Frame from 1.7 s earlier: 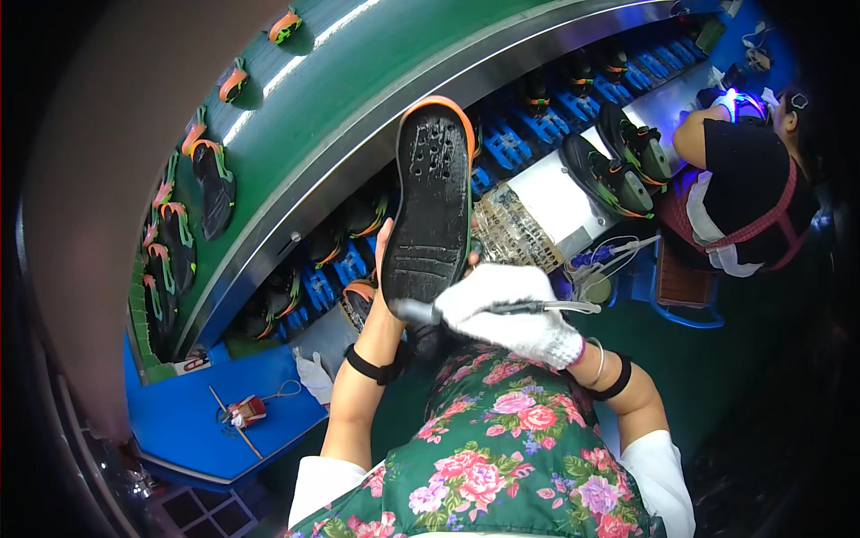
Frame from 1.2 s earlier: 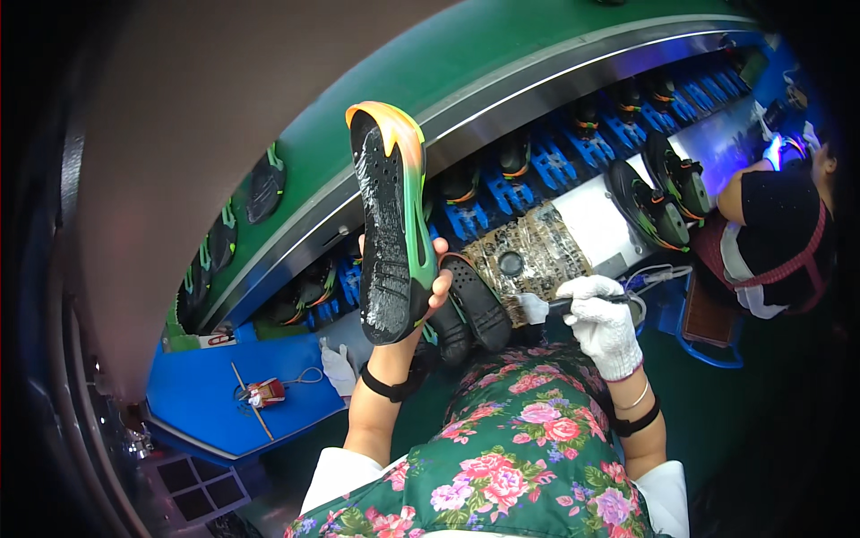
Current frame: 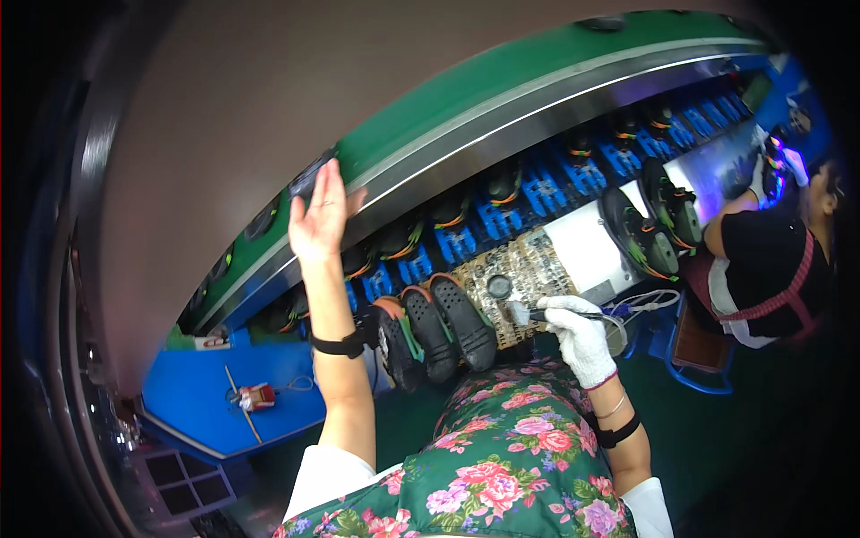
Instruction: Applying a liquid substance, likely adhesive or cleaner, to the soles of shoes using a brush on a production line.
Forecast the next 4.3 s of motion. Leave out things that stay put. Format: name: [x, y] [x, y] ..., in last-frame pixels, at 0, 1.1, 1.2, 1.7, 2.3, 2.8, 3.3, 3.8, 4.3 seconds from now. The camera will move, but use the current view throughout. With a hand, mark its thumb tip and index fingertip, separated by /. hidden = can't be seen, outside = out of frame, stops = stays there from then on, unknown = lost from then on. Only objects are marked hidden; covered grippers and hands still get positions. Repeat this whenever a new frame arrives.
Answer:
black shoe sole with orange and green trim: hidden [566, 56] [543, 68] [487, 323] [480, 317] [481, 315] [485, 314] [473, 302] [457, 299]
glue brush with feed tube: [554, 315] [658, 281] [657, 276] [568, 283] [512, 300] [493, 293] [483, 297] [464, 337] [479, 322]
left hand: [294, 195]/[325, 167] [497, 40]/[489, 39] [456, 53]/[449, 54] [454, 226]/[469, 234] [434, 295]/[502, 298] [424, 306]/[486, 286] [427, 311]/[486, 288] [434, 308]/[490, 289] [408, 297]/[483, 290]
right hand: [553, 315]/[549, 303] [651, 285]/[646, 269] [650, 281]/[646, 265] [563, 300]/[558, 275] [504, 309]/[501, 293] [491, 314]/[475, 286] [485, 341]/[467, 310] [472, 356]/[453, 341] [475, 351]/[459, 337]

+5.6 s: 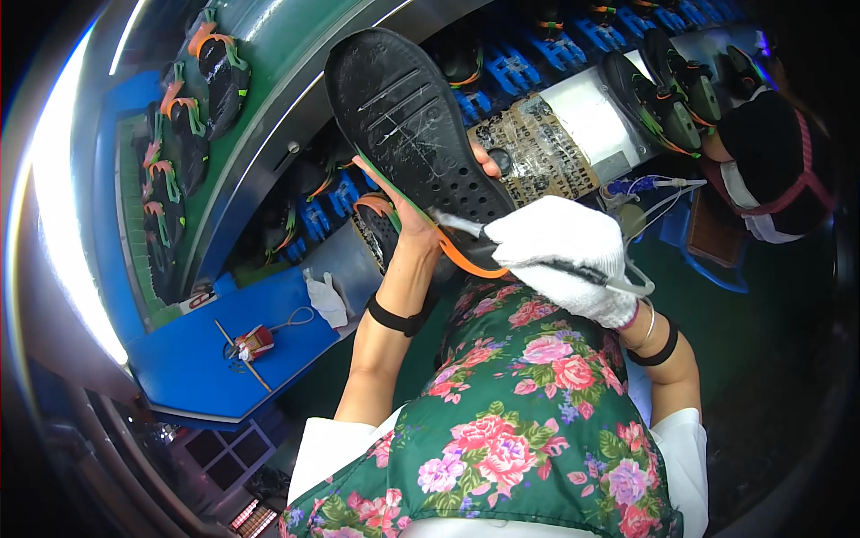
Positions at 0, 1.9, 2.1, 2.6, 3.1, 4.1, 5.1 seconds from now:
black shoe sole with orange and green trim: [419, 151] [430, 126] [427, 123] [435, 134] [486, 158] [474, 176] [524, 184]
glue brush with feed tube: [524, 252] [531, 272] [547, 250] [530, 252] [501, 289] [541, 214] [566, 158]
left hand: [346, 168]/[461, 131] [343, 138]/[473, 107] [348, 135]/[476, 114] [372, 122]/[484, 126] [394, 118]/[510, 141] [474, 183]/[503, 178] [458, 184]/[540, 173]
right hand: [513, 271]/[503, 257] [520, 276]/[516, 270] [533, 258]/[531, 246] [522, 271]/[510, 257] [504, 304]/[484, 299] [534, 224]/[522, 213] [554, 186]/[527, 149]

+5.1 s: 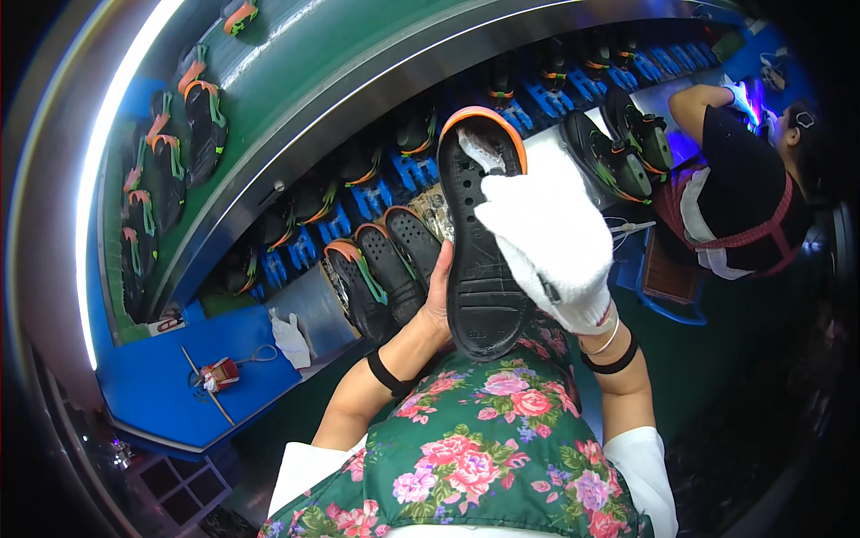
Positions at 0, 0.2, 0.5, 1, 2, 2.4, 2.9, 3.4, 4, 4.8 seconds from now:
black shoe sole with orange and green trim: [484, 235] [477, 226] [474, 217] [437, 197] [405, 169] [418, 169] [430, 187] [467, 203] [471, 197] [456, 205]
glue brush with feed tube: [517, 215] [494, 252] [489, 253] [495, 239] [491, 280] [488, 278] [457, 320] [456, 333] [455, 313] [498, 239]
left hand: [426, 234]/[498, 226] [426, 234]/[496, 228] [421, 228]/[494, 223] [393, 201]/[475, 176] [364, 180]/[441, 138] [360, 184]/[453, 145] [363, 182]/[453, 164] [387, 186]/[435, 190] [405, 179]/[443, 187] [408, 190]/[461, 187]
right hand: [507, 237]/[487, 209] [496, 263]/[475, 237] [489, 273]/[470, 250] [484, 258]/[473, 242] [478, 295]/[470, 288] [477, 298]/[468, 292] [458, 338]/[444, 331] [459, 347]/[440, 342] [458, 320]/[446, 313] [490, 263]/[466, 250]

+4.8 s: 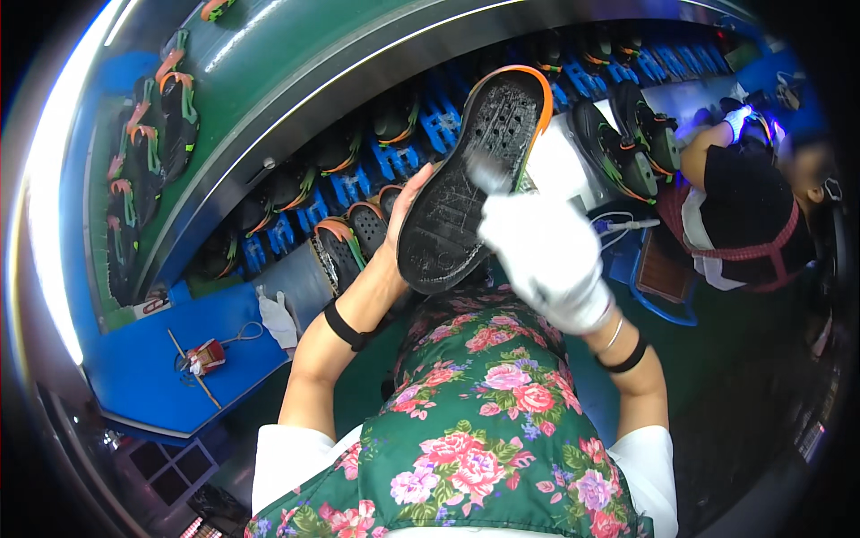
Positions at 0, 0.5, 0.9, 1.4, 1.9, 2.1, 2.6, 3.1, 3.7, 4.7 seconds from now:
black shoe sole with orange and green trim: [472, 182] [384, 144] [209, 111] hidden hidden hidden hidden [200, 85] stops
black shoe sole with orange and green trim: hidden hidden hidden hidden hidden hidden outside [436, 247] [415, 239] [434, 223]
glue brush with feed tube: [524, 222] [459, 301] [489, 246] [541, 228] [632, 211] [661, 212] [661, 185] [536, 192] [472, 220] [421, 230]
left hand: [421, 162]/[479, 164] [304, 153]/[401, 125] [170, 106]/[203, 58] [190, 102]/[244, 40] outside outside outside [395, 142]/[412, 144] [352, 220]/[451, 218] [362, 235]/[430, 195]
right hand: [511, 247]/[489, 231] [471, 310]/[472, 299] [487, 257]/[484, 236] [534, 231]/[532, 216] [624, 215]/[625, 198] [654, 213]/[653, 198] [656, 193]/[651, 175] [530, 214]/[526, 182] [460, 242]/[455, 215] [439, 273]/[411, 245]

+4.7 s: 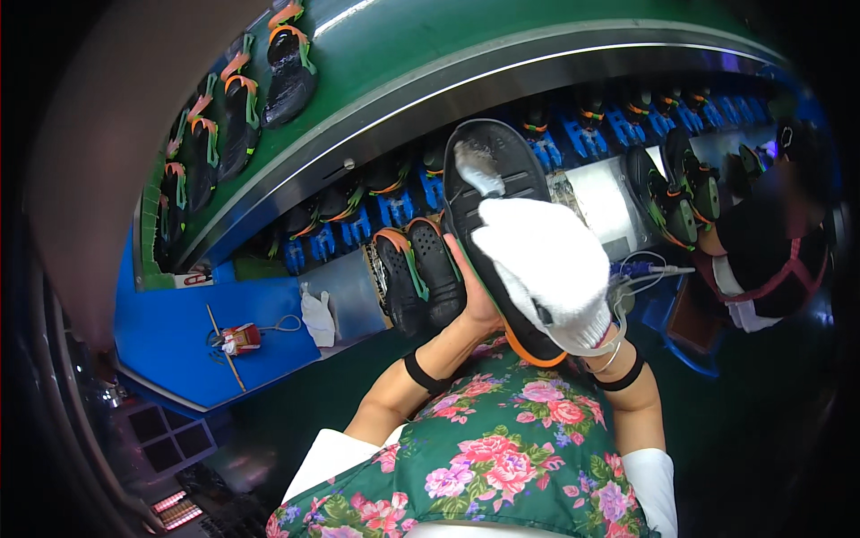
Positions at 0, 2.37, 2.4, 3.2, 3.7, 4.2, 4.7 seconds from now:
black shoe sole with orange and green trim: [504, 239] [476, 186] [474, 187] [476, 177] [488, 175] [499, 177] [497, 182]
glue brush with feed tube: [513, 235] [540, 294] [539, 293] [553, 293] [553, 305] stops
left hand: [437, 242]/[505, 214] [407, 191]/[512, 191] [405, 192]/[511, 188] [410, 178]/[517, 185] [415, 170]/[525, 180] [419, 168]/[532, 177] [421, 166]/[535, 176]
right hand: [521, 273]/[507, 245] [533, 306]/[523, 295] [533, 306]/[524, 294] [544, 306]/[540, 293] [542, 319]/[541, 310] [548, 309]/[549, 303] [549, 309]/[548, 300]

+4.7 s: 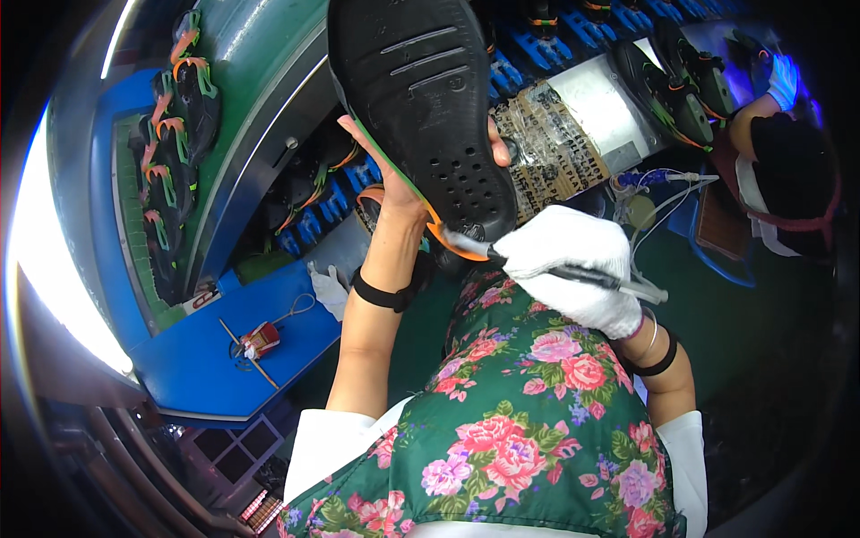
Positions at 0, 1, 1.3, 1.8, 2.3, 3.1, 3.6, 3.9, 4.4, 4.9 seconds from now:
black shoe sole with orange and green trim: [423, 118] [490, 158] [476, 161] [488, 164] [482, 147] [474, 148] [448, 112] [435, 108] [427, 94] [430, 89]
glue brush with feed tube: [531, 264] [504, 278] [561, 178] [575, 210] [543, 157] [536, 155] [498, 187] [516, 192] [532, 230] [525, 238]
left hand: [326, 131]/[472, 97] [421, 104]/[505, 135] [453, 141]/[508, 146] [426, 161]/[479, 146] [418, 161]/[499, 128] [418, 169]/[508, 145] [395, 138]/[495, 97] [388, 125]/[488, 81] [382, 107]/[497, 58] [368, 112]/[480, 60]
right hand: [527, 271]/[519, 262] [509, 297]/[498, 294] [552, 192]/[545, 172] [557, 221]/[548, 205] [542, 185]/[509, 148] [524, 186]/[501, 159] [501, 216]/[479, 200] [512, 214]/[494, 200] [521, 242]/[512, 233] [517, 260]/[502, 250]

